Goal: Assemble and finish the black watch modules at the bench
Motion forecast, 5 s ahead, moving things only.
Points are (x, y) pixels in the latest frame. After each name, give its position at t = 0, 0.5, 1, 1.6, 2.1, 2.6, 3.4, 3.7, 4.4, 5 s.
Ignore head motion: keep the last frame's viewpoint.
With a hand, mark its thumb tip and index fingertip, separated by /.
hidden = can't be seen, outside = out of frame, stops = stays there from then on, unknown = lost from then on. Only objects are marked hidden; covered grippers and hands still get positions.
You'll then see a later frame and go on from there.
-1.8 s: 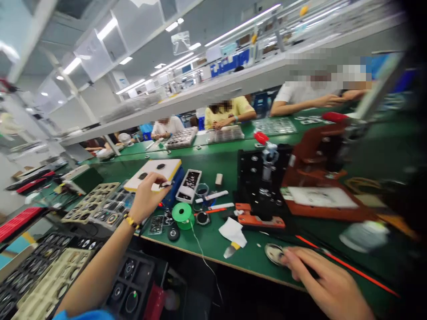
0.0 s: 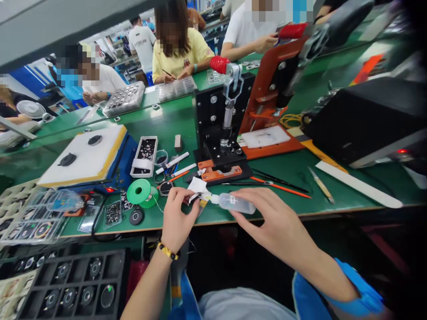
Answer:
round black watch module: (193, 198) (193, 194) (193, 193) (194, 193) (193, 193) (193, 195) (194, 200) (194, 200) (218, 221) (248, 211)
clear glue bottle with yellow nozzle: (234, 204) (228, 201) (223, 199) (221, 198) (226, 196) (229, 196) (322, 184) (307, 158) (298, 162) (298, 162)
left hand: (196, 200)/(196, 197) (192, 198)/(192, 194) (191, 198)/(192, 191) (191, 198)/(191, 192) (191, 198)/(190, 193) (191, 198)/(190, 194) (197, 200)/(186, 189) (195, 202)/(187, 187) (217, 224)/(204, 176) (208, 203)/(212, 194)
right hand: (236, 207)/(233, 196) (230, 206)/(225, 194) (227, 202)/(218, 193) (226, 203)/(217, 193) (229, 200)/(223, 190) (232, 200)/(226, 190) (308, 187)/(313, 169) (299, 164)/(311, 152) (276, 233)/(252, 235) (252, 224)/(238, 201)

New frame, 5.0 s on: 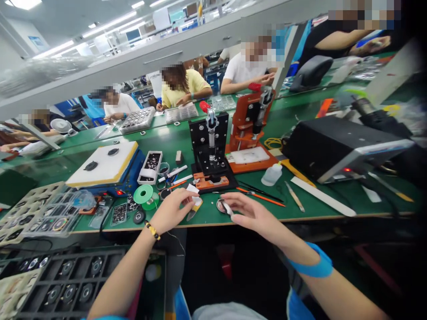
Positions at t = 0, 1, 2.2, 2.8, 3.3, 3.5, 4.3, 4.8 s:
round black watch module: (227, 209) (248, 206) (252, 205) (258, 205) (257, 205) (258, 205) (250, 207) (224, 183)
flat black strap piece with metal tip: hidden (186, 187) (219, 204) (230, 202) (229, 202) (230, 203) (225, 205) (205, 186)
left hand: (198, 203)/(202, 197) (190, 190)/(188, 185) (221, 210)/(219, 201) (232, 207)/(230, 199) (231, 207)/(230, 200) (231, 206)/(230, 200) (227, 210)/(227, 201) (208, 194)/(206, 185)
right hand: (228, 217)/(221, 202) (248, 211)/(245, 197) (251, 214)/(248, 199) (258, 211)/(251, 198) (254, 212)/(251, 198) (255, 212)/(251, 198) (248, 214)/(242, 197) (224, 192)/(226, 180)

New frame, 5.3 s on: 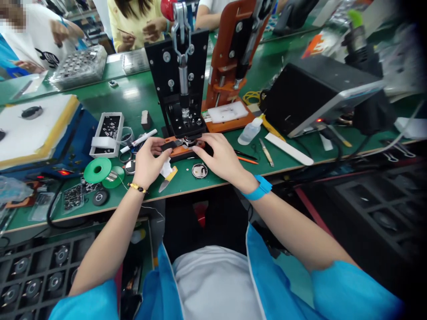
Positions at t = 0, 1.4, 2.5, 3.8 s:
flat black strap piece with metal tip: (171, 145) (167, 145) (162, 141) hidden
red-handled lever of the black toggle press: (168, 9) (162, 10) (196, 72) (193, 80)
left hand: (171, 150)/(167, 141) (160, 145)/(160, 144) (162, 146)/(162, 148) (179, 137)/(169, 149)
right hand: (195, 147)/(195, 140) outside (184, 26)/(193, 84) (194, 33)/(196, 86)

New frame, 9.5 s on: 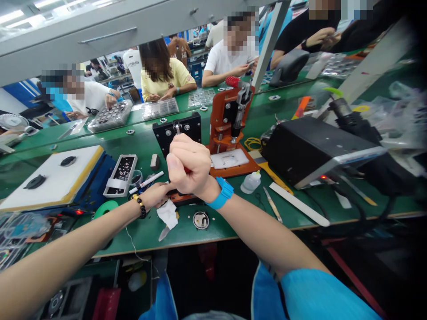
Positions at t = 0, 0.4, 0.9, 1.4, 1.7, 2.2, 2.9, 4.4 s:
round black watch module: hidden hidden hidden (191, 189) (191, 189) (194, 190) (194, 191) (208, 268)
red-handled lever of the black toggle press: (187, 161) (187, 161) (188, 161) (163, 87) (169, 107) stops
left hand: (181, 182)/(172, 193) (182, 182)/(172, 194) (180, 182)/(172, 197) (174, 185)/(175, 184) (172, 189)/(169, 186) (166, 198)/(172, 188) (166, 202)/(170, 194) (203, 274)/(204, 265)
right hand: (169, 154)/(187, 173) (170, 154)/(189, 174) (170, 154)/(187, 173) (134, 36)/(154, 82) (182, 90)/(184, 78) (187, 190)/(195, 186) (191, 196)/(196, 193) (208, 278)/(203, 268)

